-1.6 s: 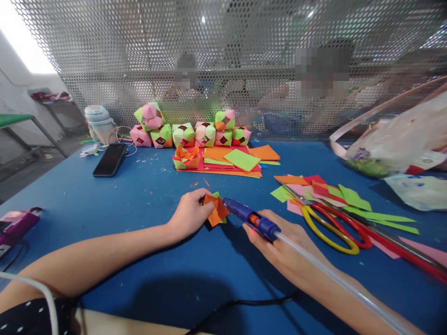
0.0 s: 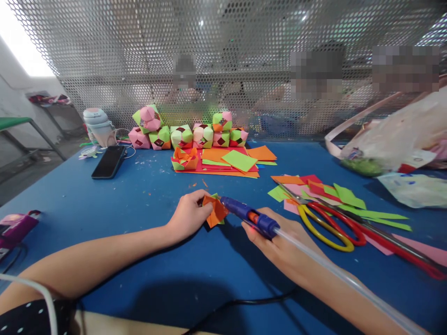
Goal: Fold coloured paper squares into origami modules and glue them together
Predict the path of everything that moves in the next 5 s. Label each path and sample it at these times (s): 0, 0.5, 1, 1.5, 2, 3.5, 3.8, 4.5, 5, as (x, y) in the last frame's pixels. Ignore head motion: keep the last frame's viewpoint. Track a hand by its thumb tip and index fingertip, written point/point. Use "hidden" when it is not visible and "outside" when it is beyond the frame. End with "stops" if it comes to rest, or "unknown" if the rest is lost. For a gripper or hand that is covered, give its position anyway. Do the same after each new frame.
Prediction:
blue hot glue gun: (250, 216) (250, 216) (251, 215) (266, 199) (261, 198) stops
orange and green origami module: (215, 211) (215, 212) (216, 211) (215, 207) (219, 213) (234, 235) (237, 237) (237, 237) (241, 246)
left hand: (210, 206)/(216, 205) (210, 206)/(216, 207) (210, 207)/(216, 207) (210, 203)/(212, 202) (218, 209)/(216, 207) (235, 225)/(235, 225) (233, 221)/(233, 223) (231, 221)/(233, 225) (240, 226)/(240, 230)
right hand: (249, 224)/(251, 227) (246, 224)/(250, 228) (247, 225)/(250, 226) (256, 209)/(260, 219) (258, 211)/(278, 224) (241, 225)/(239, 228) (244, 224)/(243, 230) (247, 227)/(238, 229) (244, 226)/(246, 227)

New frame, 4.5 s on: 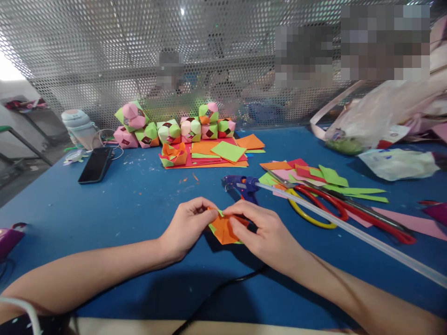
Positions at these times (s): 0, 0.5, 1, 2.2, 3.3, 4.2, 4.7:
blue hot glue gun: (244, 185) (244, 185) (244, 185) (244, 185) (244, 185) (244, 185) (244, 202)
orange and green origami module: (225, 229) (229, 237) (227, 228) (218, 220) (218, 220) (212, 210) (206, 204)
left hand: (218, 214)/(221, 217) (227, 218)/(227, 221) (220, 213)/(217, 214) (218, 211)/(216, 213) (218, 209)/(222, 211) (213, 204)/(211, 202) (203, 202)/(206, 199)
right hand: (233, 218)/(225, 220) (231, 217)/(233, 218) (231, 215)/(228, 217) (228, 215)/(230, 221) (224, 213)/(228, 224) (237, 195)/(237, 190) (237, 212)/(244, 217)

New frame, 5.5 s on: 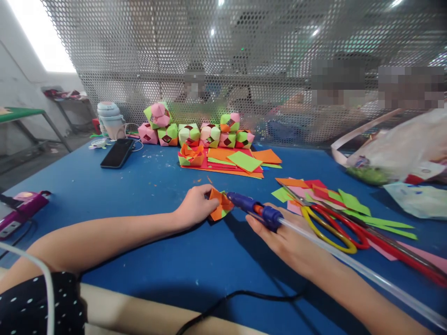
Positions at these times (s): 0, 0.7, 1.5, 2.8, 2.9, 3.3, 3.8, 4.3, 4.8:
blue hot glue gun: (257, 209) (258, 208) (260, 207) (270, 193) stops
orange and green origami module: (220, 205) (221, 204) (222, 205) (224, 208) (226, 211) (236, 225) (236, 228) (238, 232) (240, 237)
left hand: (215, 202)/(219, 203) (216, 201)/(219, 202) (217, 202)/(219, 203) (222, 205)/(223, 202) (225, 207)/(226, 204) (239, 218)/(238, 215) (236, 214)/(235, 215) (240, 216)/(239, 218) (243, 219)/(243, 220)
right hand: (249, 218)/(257, 224) (253, 217)/(256, 223) (250, 215)/(254, 220) (268, 208)/(288, 224) (269, 217)/(295, 236) (244, 214)/(245, 217) (244, 218)/(245, 217) (246, 217)/(246, 220) (247, 219)/(244, 226)

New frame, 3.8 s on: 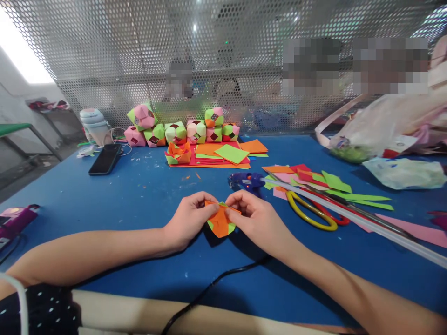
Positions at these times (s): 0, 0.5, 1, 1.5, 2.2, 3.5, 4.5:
orange and green origami module: (221, 221) (223, 225) (224, 230) (223, 225) (226, 221) (222, 210) (217, 206)
left hand: (219, 207)/(219, 208) (223, 209)/(223, 211) (226, 211)/(227, 212) (219, 210)/(217, 212) (224, 209)/(219, 209) (221, 202)/(226, 205) (216, 199)/(221, 203)
right hand: (227, 211)/(228, 210) (229, 209)/(230, 212) (230, 211)/(229, 217) (228, 209)/(228, 216) (229, 208)/(229, 219) (234, 205)/(233, 214) (231, 203)/(229, 210)

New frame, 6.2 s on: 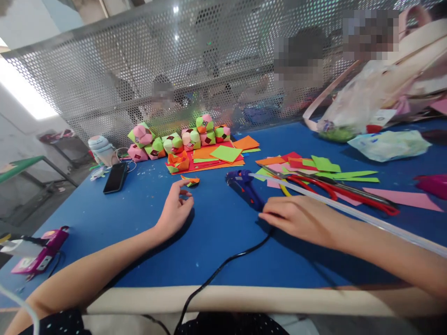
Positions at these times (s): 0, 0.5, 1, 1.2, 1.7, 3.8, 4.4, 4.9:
blue hot glue gun: (244, 182) (241, 185) (184, 179) (147, 179) (151, 177) (145, 175) stops
left hand: (192, 198)/(190, 181) (219, 290)/(225, 284) (110, 253)/(124, 240) (80, 246)/(98, 231) (93, 240)/(101, 234) (225, 258)/(250, 243) (240, 209)/(244, 209) (231, 200)/(235, 201)
right hand: (259, 217)/(269, 223) (240, 191)/(256, 198) (179, 183)/(185, 190) (143, 179)/(148, 180) (144, 180)/(147, 178) (230, 177)/(231, 180) (241, 166)/(241, 164) (204, 163)/(205, 163)

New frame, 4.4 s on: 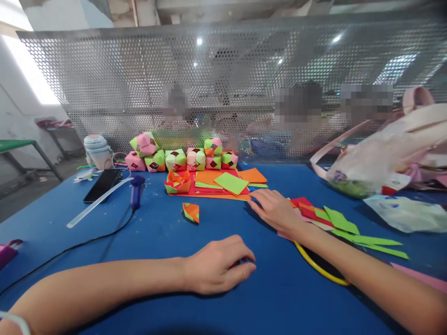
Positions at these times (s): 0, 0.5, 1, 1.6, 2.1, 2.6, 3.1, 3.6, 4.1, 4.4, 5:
red paper square: hidden hidden hidden hidden (206, 182) (229, 200) (225, 238) (229, 236) (229, 232) (244, 251) (245, 263)
left hand: (254, 269)/(257, 268) (241, 250)/(245, 252) (241, 250)/(245, 251) (236, 252)/(240, 249) (221, 238)/(214, 238) (202, 212)/(203, 219) (213, 224)/(213, 214) (216, 242)/(226, 233) (220, 244)/(221, 248) (229, 261)/(226, 263) (228, 260)/(227, 239)
right hand: (250, 202)/(249, 199) (208, 188)/(208, 188) (204, 195)/(205, 194) (204, 190)/(207, 194) (207, 178)/(207, 182) (244, 190)/(244, 188) (242, 244)/(236, 229) (252, 248)/(239, 244) (249, 251)/(240, 250) (251, 236)/(243, 236) (244, 245)/(235, 230)

